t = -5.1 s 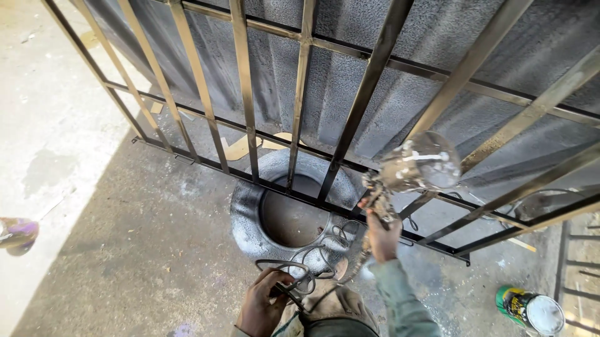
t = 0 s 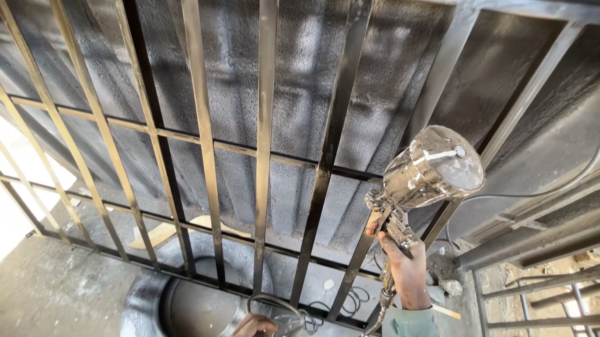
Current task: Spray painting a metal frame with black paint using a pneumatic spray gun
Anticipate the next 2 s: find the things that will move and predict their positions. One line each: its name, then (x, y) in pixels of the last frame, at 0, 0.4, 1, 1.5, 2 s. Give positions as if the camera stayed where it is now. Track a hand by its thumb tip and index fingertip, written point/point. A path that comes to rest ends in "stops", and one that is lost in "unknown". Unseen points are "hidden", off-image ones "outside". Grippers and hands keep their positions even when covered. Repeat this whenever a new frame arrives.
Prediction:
metal pneumatic spray gun: (412, 187) (397, 209) (393, 222) (391, 228) (433, 237)
coiled black air hose: (277, 315) (276, 330) (274, 335) (273, 333) (274, 328)
left hand: (270, 335)/(277, 328) outside/(276, 336) outside/(275, 336) outside/(274, 336) outside/(275, 333)
right hand: (380, 232)/(374, 223) (371, 254)/(364, 249) (369, 265)/(367, 258) (369, 270)/(366, 265) (393, 268)/(392, 262)

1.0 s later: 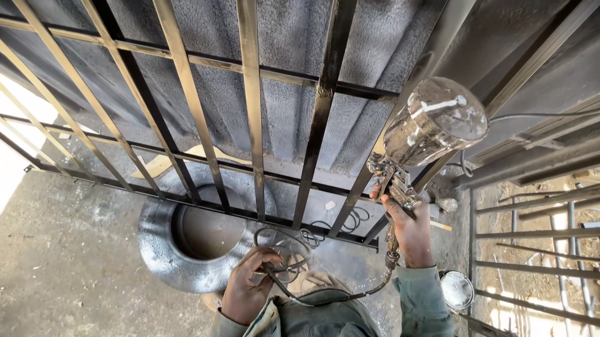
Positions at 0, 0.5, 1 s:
metal pneumatic spray gun: (412, 148) (409, 155) (457, 163)
right hand: (382, 195)/(379, 187) (380, 200)/(377, 194) (407, 197)/(406, 191)

